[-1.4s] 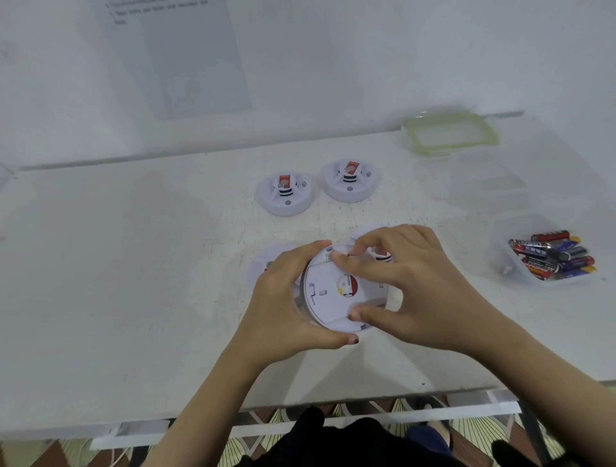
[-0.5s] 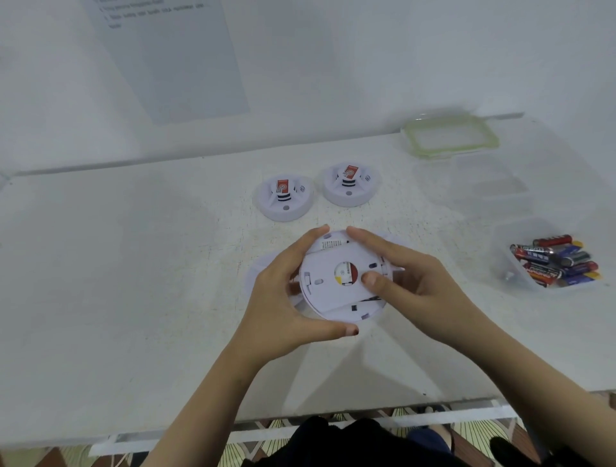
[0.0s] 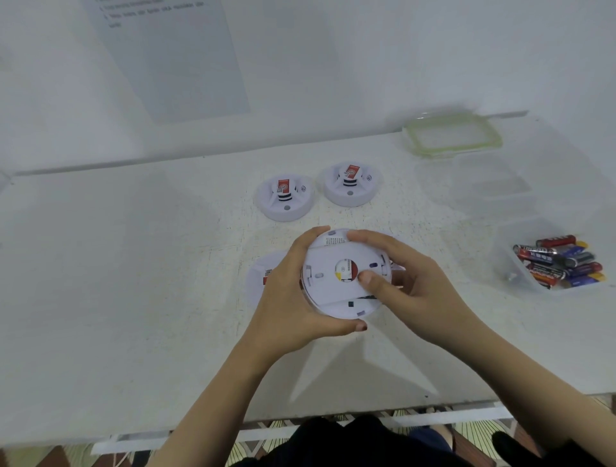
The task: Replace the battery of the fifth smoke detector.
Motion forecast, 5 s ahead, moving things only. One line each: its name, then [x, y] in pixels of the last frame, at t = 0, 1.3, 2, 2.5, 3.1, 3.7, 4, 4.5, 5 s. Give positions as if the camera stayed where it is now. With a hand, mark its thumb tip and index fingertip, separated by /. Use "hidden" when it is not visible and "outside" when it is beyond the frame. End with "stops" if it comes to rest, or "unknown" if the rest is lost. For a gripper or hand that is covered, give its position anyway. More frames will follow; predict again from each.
white round smoke detector: [346, 274] [346, 277] [352, 292] [353, 266] [360, 283] [363, 300] [363, 305] stops
white detector back plate: [346, 272] [348, 275] [354, 289] hidden hidden hidden hidden hidden hidden
left hand: [368, 328]/[333, 230] [367, 314]/[345, 234] [376, 331]/[353, 247] [383, 296]/[352, 221] [381, 337]/[340, 249] [372, 358]/[347, 264] [372, 360]/[346, 268] stops
right hand: [358, 275]/[347, 237] [332, 302]/[339, 246] [343, 316]/[347, 262] [336, 301]/[350, 223] [388, 286]/[378, 247] [364, 340]/[371, 261] [365, 344]/[371, 267] stops

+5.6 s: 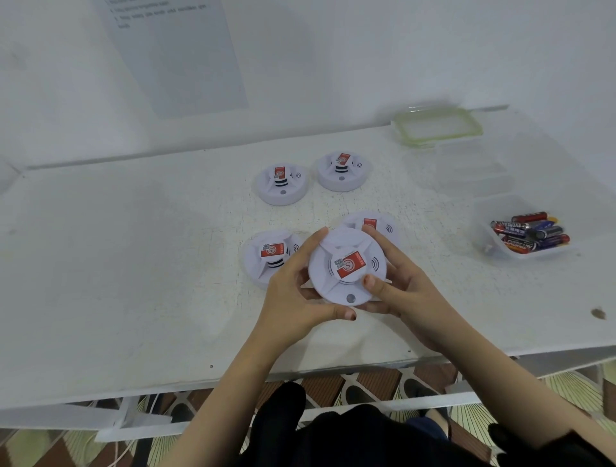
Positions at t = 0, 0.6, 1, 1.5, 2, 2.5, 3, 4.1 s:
white round smoke detector: [347, 267] [346, 268] [344, 265] [342, 263] [343, 263] [342, 263] [338, 258] [317, 239]
left hand: [356, 316]/[332, 233] [355, 315]/[331, 235] [351, 314]/[328, 234] [348, 311]/[325, 233] [350, 311]/[326, 232] [348, 310]/[323, 233] [345, 304]/[318, 228] [325, 286]/[299, 209]
right hand: [362, 280]/[364, 229] [363, 280]/[363, 231] [361, 276]/[360, 227] [359, 272]/[356, 227] [358, 272]/[357, 226] [355, 271]/[354, 226] [353, 266]/[349, 223] [332, 260]/[329, 202]

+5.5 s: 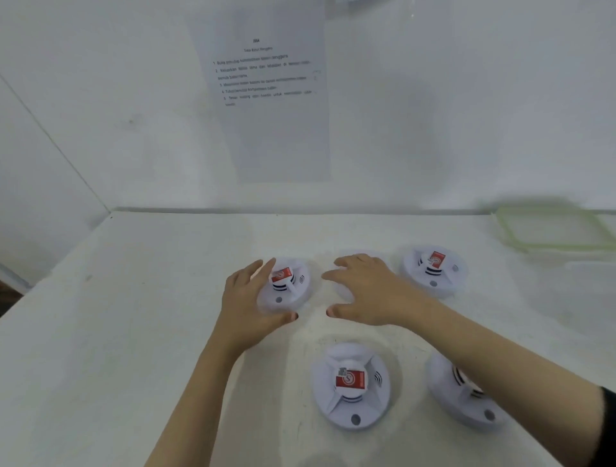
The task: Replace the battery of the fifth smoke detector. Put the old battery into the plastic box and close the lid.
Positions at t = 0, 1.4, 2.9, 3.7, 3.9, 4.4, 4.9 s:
white round smoke detector: [285, 283] [328, 290] stops
clear lid with green rim: [555, 227] [573, 229] outside outside outside outside outside
left hand: [298, 315]/[276, 258] [528, 235]/[510, 231] [599, 297]/[588, 276] outside/[596, 277] outside/[591, 258] outside/[584, 251] outside/[606, 249]
right hand: [324, 305]/[317, 268] outside outside outside outside outside outside

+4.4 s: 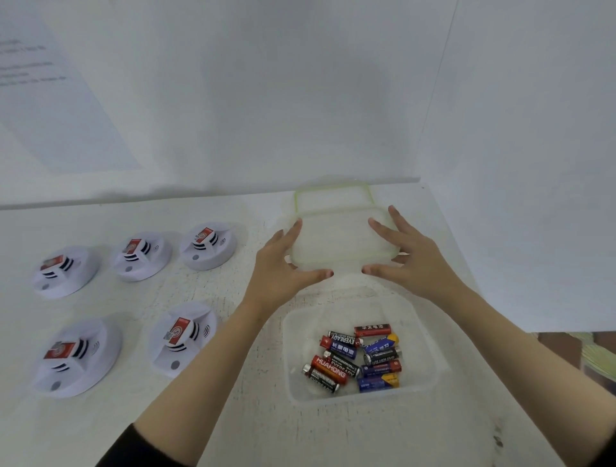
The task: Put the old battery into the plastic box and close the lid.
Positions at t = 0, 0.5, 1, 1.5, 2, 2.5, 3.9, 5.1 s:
clear lid with green rim: [344, 239] [339, 237] [330, 238] [323, 240] [335, 248] [332, 241] [318, 236] [342, 236]
empty clear plastic box: [344, 249] [339, 248] [331, 247] [324, 249] [336, 257] [333, 251] [319, 245] [342, 244]
left hand: [332, 270]/[298, 216] [314, 270]/[306, 212] [349, 281]/[306, 212] [339, 282]/[320, 224] [306, 259]/[322, 233] [317, 272]/[311, 225] [284, 217]/[281, 203] [291, 203]/[288, 203]
right hand: [362, 267]/[370, 215] [380, 229]/[365, 226] [356, 276]/[344, 235] [345, 276]/[338, 233] [356, 275]/[344, 216] [339, 269]/[346, 224] [369, 252]/[349, 221] [377, 193]/[383, 194]

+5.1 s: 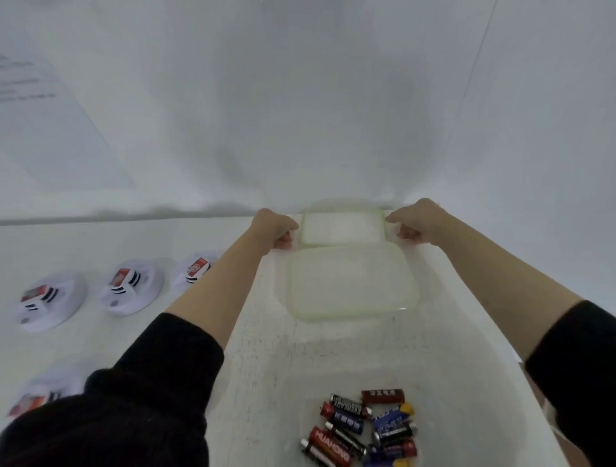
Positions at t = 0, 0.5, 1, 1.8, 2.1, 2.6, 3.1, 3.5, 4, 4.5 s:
clear lid with green rim: [343, 227] [348, 177] [359, 362] [363, 440] outside [365, 454] outside outside outside outside
clear plastic box of batteries: [371, 424] [371, 424] [371, 424] [371, 424] [371, 436] [363, 422] [366, 446] [369, 436] [369, 439] [367, 454]
left hand: [295, 232]/[291, 232] [279, 183]/[282, 176] [265, 357]/[267, 296] [279, 404]/[279, 377] outside/[357, 408] outside/[353, 410] [301, 450]/[350, 411] outside/[381, 430] outside/[374, 428] outside/[344, 420]
right hand: [391, 224]/[398, 226] [410, 177]/[402, 176] [449, 338]/[438, 293] [443, 412]/[442, 363] outside/[379, 424] outside/[385, 409] outside/[372, 460] outside/[386, 453] outside/[388, 459] outside/[389, 414]

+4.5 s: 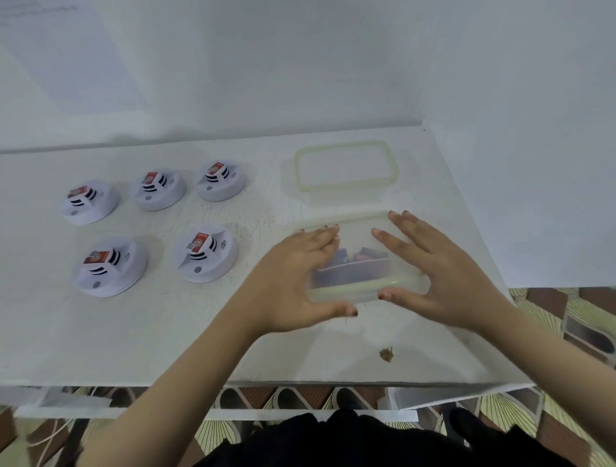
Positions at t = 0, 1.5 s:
clear lid with green rim: [358, 256] [341, 242]
clear plastic box of batteries: [358, 267] [341, 251]
right hand: [379, 287]/[374, 225] [367, 286]/[365, 254]

